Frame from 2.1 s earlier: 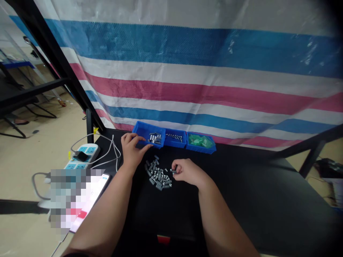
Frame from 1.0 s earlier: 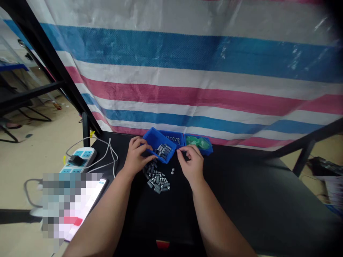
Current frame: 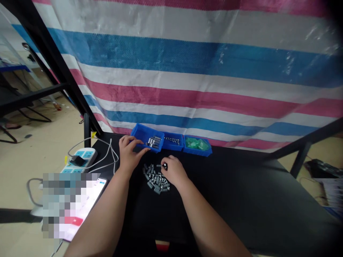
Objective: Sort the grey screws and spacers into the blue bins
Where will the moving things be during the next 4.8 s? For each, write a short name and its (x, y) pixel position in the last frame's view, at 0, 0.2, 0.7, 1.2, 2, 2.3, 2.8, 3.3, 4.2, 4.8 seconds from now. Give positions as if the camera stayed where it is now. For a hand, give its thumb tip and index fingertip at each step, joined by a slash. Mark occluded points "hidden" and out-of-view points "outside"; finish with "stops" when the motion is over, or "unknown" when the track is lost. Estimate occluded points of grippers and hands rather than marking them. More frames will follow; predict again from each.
blue bin of grey spacers: (148, 138) (149, 138) (159, 145) (161, 148) (153, 141) (155, 141) (154, 141) (161, 147) (152, 139) (160, 144)
grey metal spacer: (165, 166) (162, 166) (176, 148) (168, 151) hidden hidden hidden hidden hidden hidden
grey metal spacer: hidden hidden hidden hidden hidden hidden (154, 169) (165, 152) hidden hidden
left hand: (149, 147)/(143, 143) (150, 148)/(144, 143) (155, 156)/(151, 149) (158, 160)/(155, 152) (152, 150)/(146, 145) (152, 151)/(147, 146) (152, 151)/(147, 145) (159, 160)/(155, 151) (150, 148)/(144, 143) (157, 155)/(153, 149)
right hand: (164, 167)/(161, 165) (161, 168)/(159, 165) (179, 151)/(178, 147) (172, 155)/(168, 149) (163, 175)/(162, 173) (152, 171)/(154, 168) (154, 171)/(154, 171) (167, 154)/(169, 150) (151, 172)/(148, 171) (170, 157)/(171, 157)

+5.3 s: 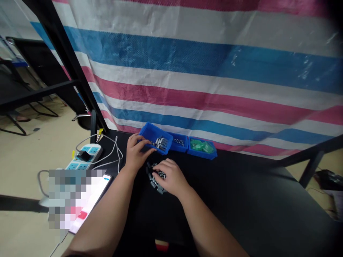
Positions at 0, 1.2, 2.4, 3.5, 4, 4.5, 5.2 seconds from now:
grey metal spacer: hidden (154, 167) (178, 148) hidden hidden hidden hidden
right hand: (155, 173)/(153, 172) (156, 170)/(153, 168) (177, 159)/(176, 153) (163, 168)/(161, 165) (172, 160)/(173, 148) (174, 195)/(175, 190) (170, 190)/(169, 187)

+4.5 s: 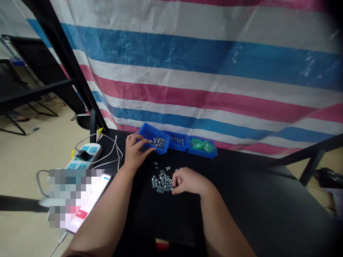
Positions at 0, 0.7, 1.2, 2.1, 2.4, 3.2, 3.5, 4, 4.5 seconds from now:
right hand: (174, 195)/(175, 189) (170, 190)/(169, 186) (183, 170)/(187, 172) (169, 195)/(168, 189) (169, 187)/(167, 186) (176, 164)/(174, 160) (163, 198)/(165, 189) (159, 189)/(158, 186) (183, 160)/(182, 161)

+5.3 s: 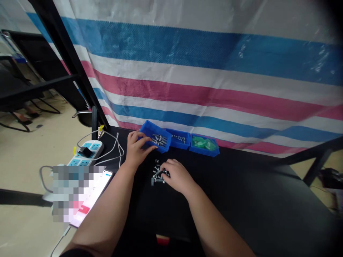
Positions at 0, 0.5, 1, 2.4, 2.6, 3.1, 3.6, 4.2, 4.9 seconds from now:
blue bin of grey spacers: (156, 136) (156, 136) (158, 137) (156, 137) (157, 137) (156, 136) (156, 136) (160, 139) (141, 133)
grey metal spacer: (160, 171) (170, 159) (171, 143) hidden hidden hidden hidden hidden hidden
left hand: (156, 146)/(151, 139) (156, 146)/(151, 140) (157, 146)/(152, 140) (156, 146)/(152, 140) (157, 146)/(152, 140) (157, 146)/(151, 140) (156, 146)/(152, 140) (159, 148)/(154, 142) (144, 137)/(138, 135)
right hand: (163, 173)/(161, 172) (171, 162)/(171, 160) (183, 156)/(184, 143) (178, 158)/(178, 146) (175, 159)/(173, 154) (154, 186)/(148, 182) (169, 167)/(167, 164) (176, 160)/(176, 144) (181, 154)/(182, 143)

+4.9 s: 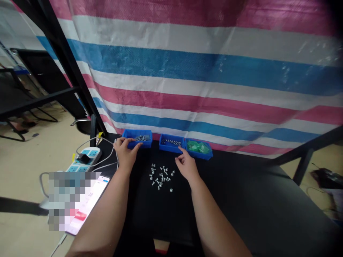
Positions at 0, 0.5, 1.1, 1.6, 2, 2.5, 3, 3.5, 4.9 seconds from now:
blue bin of screws: (172, 143) (174, 146) (169, 152) (172, 150) (169, 146) stops
left hand: (141, 142)/(135, 140) (144, 146)/(139, 143) (156, 151)/(156, 144) (160, 151)/(159, 148) (162, 154)/(158, 149) (161, 155)/(156, 153) (162, 154)/(158, 151) (162, 155)/(157, 154) (162, 154)/(156, 155)
right hand: (177, 158)/(177, 147) (177, 157)/(178, 150) (179, 155)/(181, 152) (181, 154)/(181, 149) (174, 156)/(177, 147) (175, 171)/(174, 170) (172, 169)/(172, 167) (172, 177)/(173, 177) (173, 198)/(173, 193)

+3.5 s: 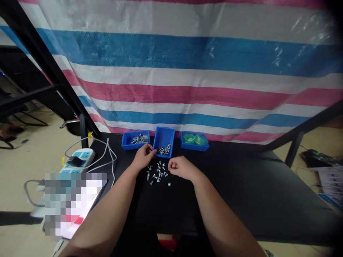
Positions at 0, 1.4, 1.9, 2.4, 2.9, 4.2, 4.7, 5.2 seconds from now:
right hand: (169, 172)/(170, 172) (171, 192)/(171, 187) (166, 165)/(167, 162) (167, 177)/(168, 177) (167, 172)/(166, 171) (166, 168)/(165, 169) (167, 160)/(166, 160) (164, 163)/(164, 165)

